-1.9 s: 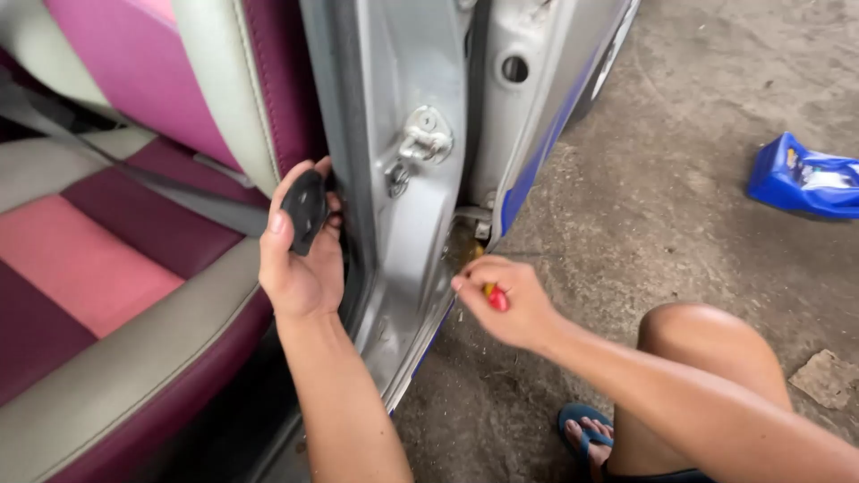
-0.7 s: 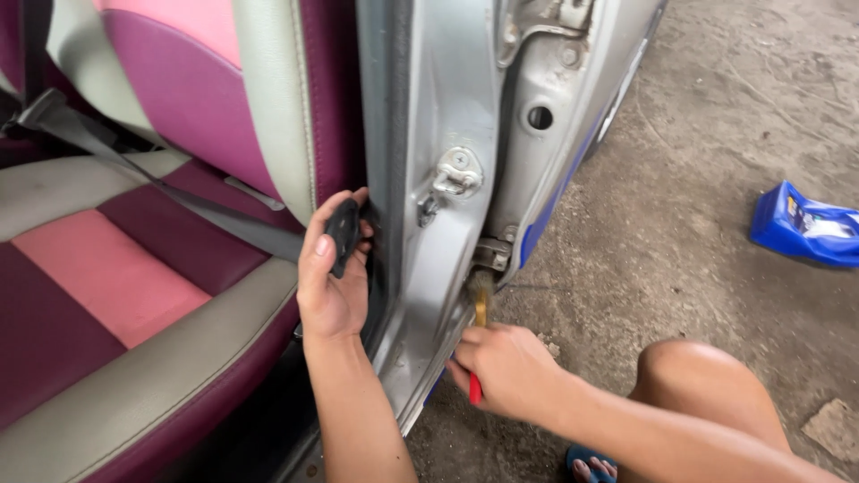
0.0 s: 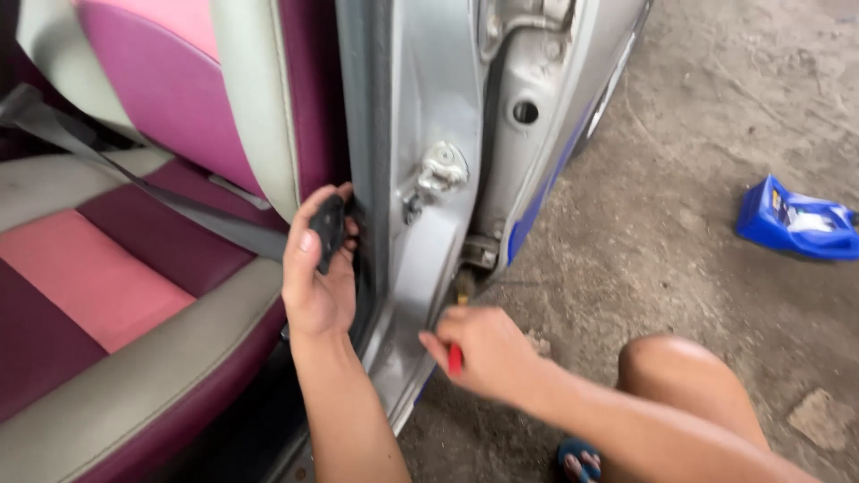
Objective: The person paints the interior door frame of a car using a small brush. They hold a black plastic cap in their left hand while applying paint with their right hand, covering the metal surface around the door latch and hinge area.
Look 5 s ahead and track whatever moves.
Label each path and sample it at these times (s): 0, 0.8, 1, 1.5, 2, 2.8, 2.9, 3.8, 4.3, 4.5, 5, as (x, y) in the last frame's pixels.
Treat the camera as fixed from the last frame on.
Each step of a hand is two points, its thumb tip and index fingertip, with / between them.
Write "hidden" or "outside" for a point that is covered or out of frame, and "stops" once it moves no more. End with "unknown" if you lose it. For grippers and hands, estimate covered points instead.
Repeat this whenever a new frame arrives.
yellow paintbrush with red handle tip: (460, 311) (454, 349) (458, 350) (455, 316) (461, 296) (468, 298) (467, 295) (471, 291) (481, 293) stops
left hand: (310, 235)/(329, 193) (319, 234)/(335, 193) (311, 238)/(331, 194) (318, 235)/(330, 193) (315, 235)/(332, 192) (321, 234)/(334, 191) (319, 235)/(331, 193) (322, 230)/(335, 192) (331, 225)/(336, 189) stops
right hand: (423, 340)/(453, 360) (424, 378)/(478, 386) (427, 405)/(464, 401) (413, 378)/(446, 361) (419, 348)/(454, 358) (435, 358)/(483, 360) (430, 355)/(471, 361) (446, 338)/(494, 343) (467, 343)/(500, 353) (459, 349)/(491, 356) (468, 344)/(486, 360)

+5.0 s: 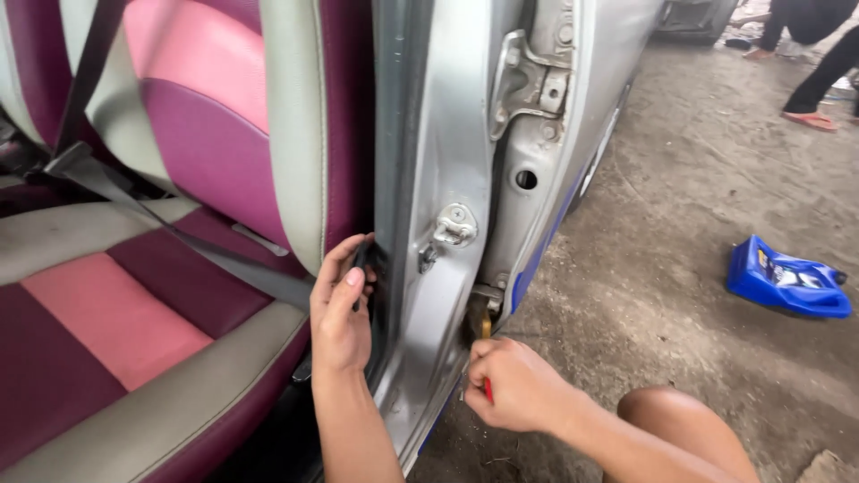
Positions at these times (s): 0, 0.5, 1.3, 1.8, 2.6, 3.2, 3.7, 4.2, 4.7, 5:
yellow paintbrush with red handle tip: (485, 342) (476, 350) (483, 345) (472, 363) (481, 341) (473, 347) (470, 378) (472, 359) (470, 329) (475, 355)
right hand: (475, 388)/(492, 403) (474, 402)/(488, 412) (469, 391)/(488, 401) (453, 415)/(470, 428) (463, 386)/(478, 399) (459, 397)/(472, 407) (475, 442)/(488, 437) (466, 409)/(476, 415) (446, 370)/(463, 391) (456, 400)/(465, 423)

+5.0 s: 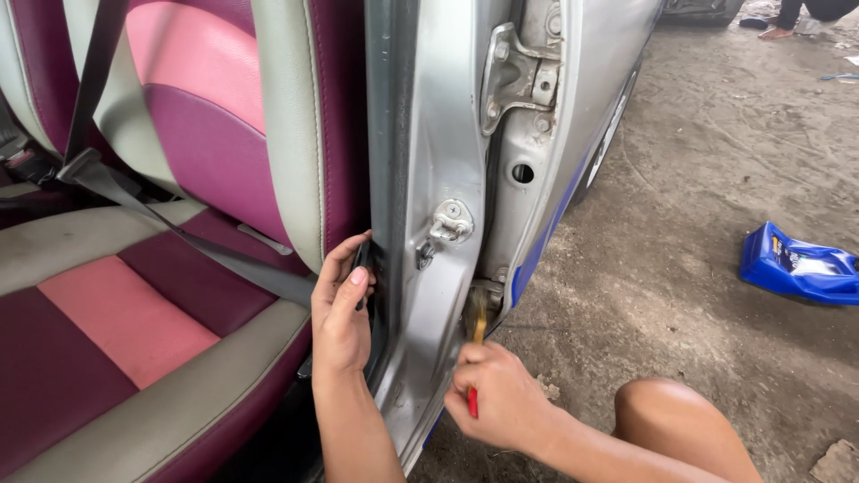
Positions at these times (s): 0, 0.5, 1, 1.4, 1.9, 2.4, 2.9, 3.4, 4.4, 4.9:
yellow paintbrush with red handle tip: (476, 346) (471, 333) (473, 339) (486, 331) (480, 286) (489, 275) (491, 267) (491, 276) (478, 324) (480, 288)
right hand: (458, 391)/(467, 413) (449, 376)/(462, 392) (452, 383)/(467, 397) (459, 377)/(478, 394) (444, 253)/(469, 293) (470, 291)/(482, 274) (472, 287)/(483, 277) (483, 277)/(492, 271) (465, 321)/(477, 317) (465, 286)/(479, 288)

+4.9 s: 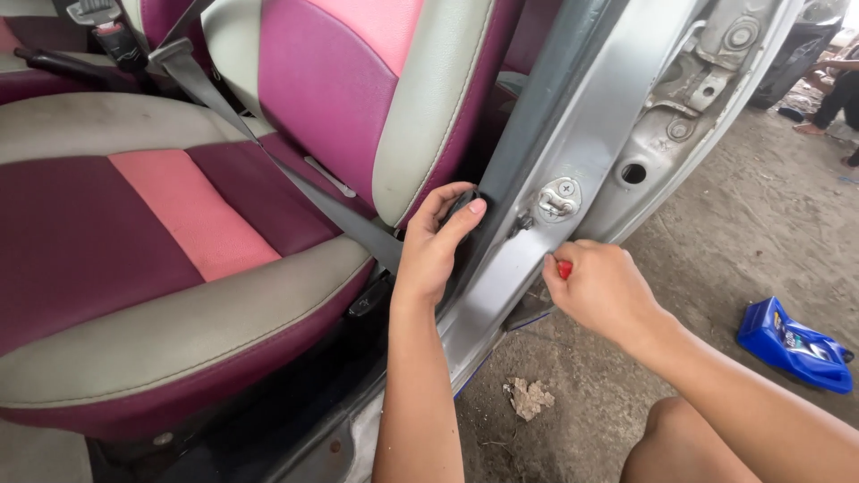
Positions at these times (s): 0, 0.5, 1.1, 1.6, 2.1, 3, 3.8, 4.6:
yellow paintbrush with red handle tip: (560, 270) (566, 266) (565, 271) (572, 263) (567, 273) (581, 260) (632, 254) (543, 270)
left hand: (483, 203)/(471, 185) (474, 204)/(466, 187) (476, 206)/(468, 187) (473, 207)/(467, 188) (474, 208)/(469, 189) (471, 210)/(469, 192) (466, 205)/(468, 193) (484, 198)/(468, 185)
right hand: (547, 263)/(556, 270) (561, 253)/(573, 266) (555, 250)/(574, 261) (570, 243)/(587, 260) (558, 253)/(569, 272) (578, 241)/(587, 262) (643, 227)/(650, 264) (533, 269)/(549, 272)

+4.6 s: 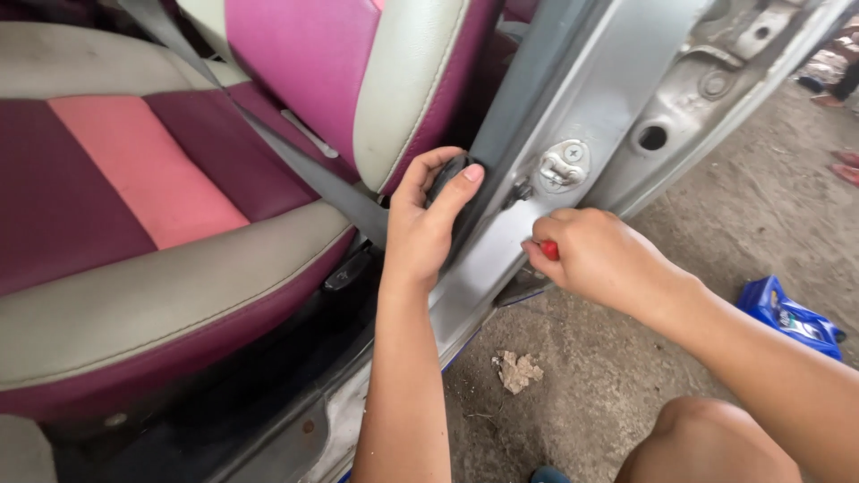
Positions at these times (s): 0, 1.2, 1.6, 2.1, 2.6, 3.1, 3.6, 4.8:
yellow paintbrush with red handle tip: (541, 251) (586, 258) (546, 266) (558, 256) (591, 238) (568, 249) (561, 259) (583, 328)
left hand: (479, 166)/(461, 149) (467, 170)/(459, 157) (477, 165)/(460, 145) (472, 168)/(463, 157) (461, 167)/(459, 154) (465, 170)/(459, 156) (464, 169)/(460, 157) (471, 174)/(441, 156)
right hand: (530, 249)/(548, 253) (578, 248)/(587, 264) (535, 261)/(546, 264) (540, 254)/(563, 258) (576, 221)/(590, 240) (556, 224)/(565, 252) (563, 223)/(561, 244) (568, 339)/(572, 328)

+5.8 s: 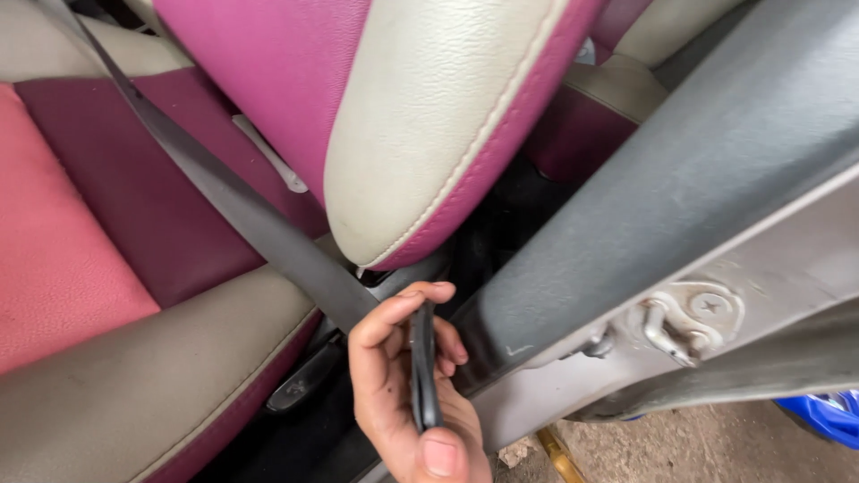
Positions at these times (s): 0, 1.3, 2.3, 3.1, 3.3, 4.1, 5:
yellow paintbrush with red handle tip: (564, 464) hidden (613, 455) (533, 472) outside outside (580, 480)
black plastic cap: (424, 365) (355, 387) (362, 419) (370, 408) (367, 409) (392, 367) (379, 352)
left hand: (443, 444)/(421, 305) (356, 430)/(381, 294) (381, 442)/(372, 342) (382, 425)/(380, 332) (384, 425)/(377, 331) (399, 386)/(399, 321) (309, 353)/(395, 287)

